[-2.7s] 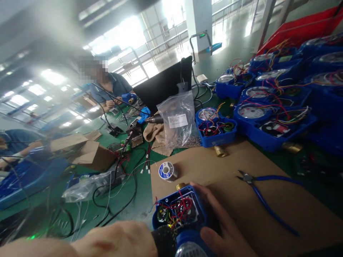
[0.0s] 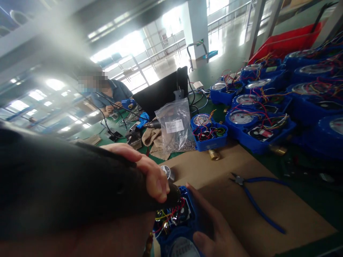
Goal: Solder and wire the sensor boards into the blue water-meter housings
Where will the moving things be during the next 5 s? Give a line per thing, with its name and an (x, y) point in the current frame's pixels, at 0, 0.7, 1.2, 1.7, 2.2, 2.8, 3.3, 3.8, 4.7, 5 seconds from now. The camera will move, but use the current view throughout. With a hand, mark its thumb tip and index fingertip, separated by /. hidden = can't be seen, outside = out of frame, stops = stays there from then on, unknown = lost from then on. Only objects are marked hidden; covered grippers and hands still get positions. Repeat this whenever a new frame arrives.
black electric screwdriver: hidden hidden (37, 171) (86, 177) (81, 172) hidden (109, 252) outside stops
blue water-meter housing: (180, 230) (179, 237) (182, 243) (185, 243) (182, 243) (183, 246) (183, 246) (183, 246) (188, 252) (186, 254)
right hand: (193, 237)/(189, 188) (193, 238)/(187, 190) (187, 239)/(183, 193) (186, 239)/(184, 193) (186, 239)/(183, 193) (181, 254)/(183, 214) (150, 255)/outside outside outside outside/(149, 235)

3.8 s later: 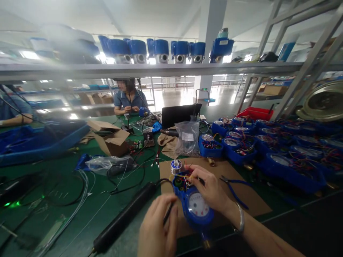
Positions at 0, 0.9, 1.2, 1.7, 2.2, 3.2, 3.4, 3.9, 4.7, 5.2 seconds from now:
blue water-meter housing: (195, 201) (197, 202) (196, 203) (197, 200) (192, 214) (195, 211) (195, 211) (195, 209) (193, 210) (199, 213)
black sensor module with wires: (190, 184) (190, 184) (190, 184) (190, 184) (190, 184) (190, 184) (187, 185) (187, 187) (185, 188) (184, 192)
right hand: (192, 176)/(192, 183) (197, 182)/(194, 178) (198, 186)/(193, 168) (199, 181)/(196, 183) (182, 178)/(180, 189) (189, 197)/(184, 175) (192, 191)/(186, 177) (192, 185)/(193, 184) (198, 199)/(191, 178) (193, 212)/(190, 180)

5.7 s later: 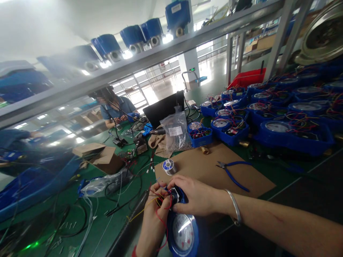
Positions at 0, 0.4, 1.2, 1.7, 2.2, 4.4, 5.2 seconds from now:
black sensor module with wires: (176, 195) (173, 200) (181, 193) (179, 169) (175, 162) hidden outside
left hand: (170, 192)/(169, 197) (172, 194)/(174, 202) (172, 185)/(173, 194) (164, 193)/(166, 188) (165, 186)/(170, 189) unknown
right hand: (174, 211)/(168, 190) (168, 220)/(162, 198) (177, 210)/(173, 186) (175, 179)/(173, 163) (173, 167)/(173, 155) unknown

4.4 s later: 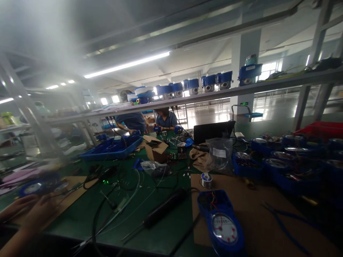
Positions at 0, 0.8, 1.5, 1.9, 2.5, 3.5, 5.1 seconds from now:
black sensor module with wires: hidden outside (310, 253) (269, 212) (255, 204) (251, 202) (248, 204)
blue-handled wire cutters: (284, 221) (284, 221) (284, 221) (283, 219) (311, 236) (243, 219) hidden

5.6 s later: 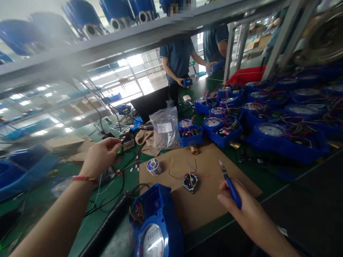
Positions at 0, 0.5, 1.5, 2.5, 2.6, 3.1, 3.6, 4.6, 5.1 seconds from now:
black sensor module with wires: (190, 182) (190, 180) (232, 216) (203, 193) (203, 193) (200, 191) (201, 192) (201, 191) (204, 194)
blue-handled wire cutters: (229, 183) (197, 173) (245, 196) (222, 173) stops
small wire connector offcut: (120, 149) hidden hidden (117, 174) stops
left hand: (122, 146)/(122, 145) (182, 179)/(187, 176) (176, 247)/(166, 256) (205, 231)/(209, 204) (205, 228)/(208, 203) (203, 228)/(206, 202) (203, 229)/(205, 202) (205, 229)/(207, 204) (206, 229)/(208, 205)
right hand: (221, 197)/(218, 189) (192, 189)/(194, 174) (241, 237)/(233, 202) (215, 188)/(223, 181) (208, 193)/(215, 188) (203, 189)/(203, 195) (204, 189)/(200, 190) (207, 184)/(202, 185) (220, 176)/(220, 178)

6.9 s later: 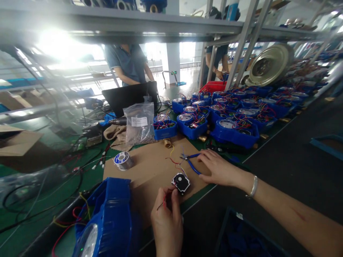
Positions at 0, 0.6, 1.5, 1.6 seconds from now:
blue-handled wire cutters: (192, 161) (209, 195) (194, 210) (193, 210)
right hand: (200, 175)/(196, 162) (222, 205)/(210, 201) (197, 200)/(199, 221) (199, 200)/(201, 223)

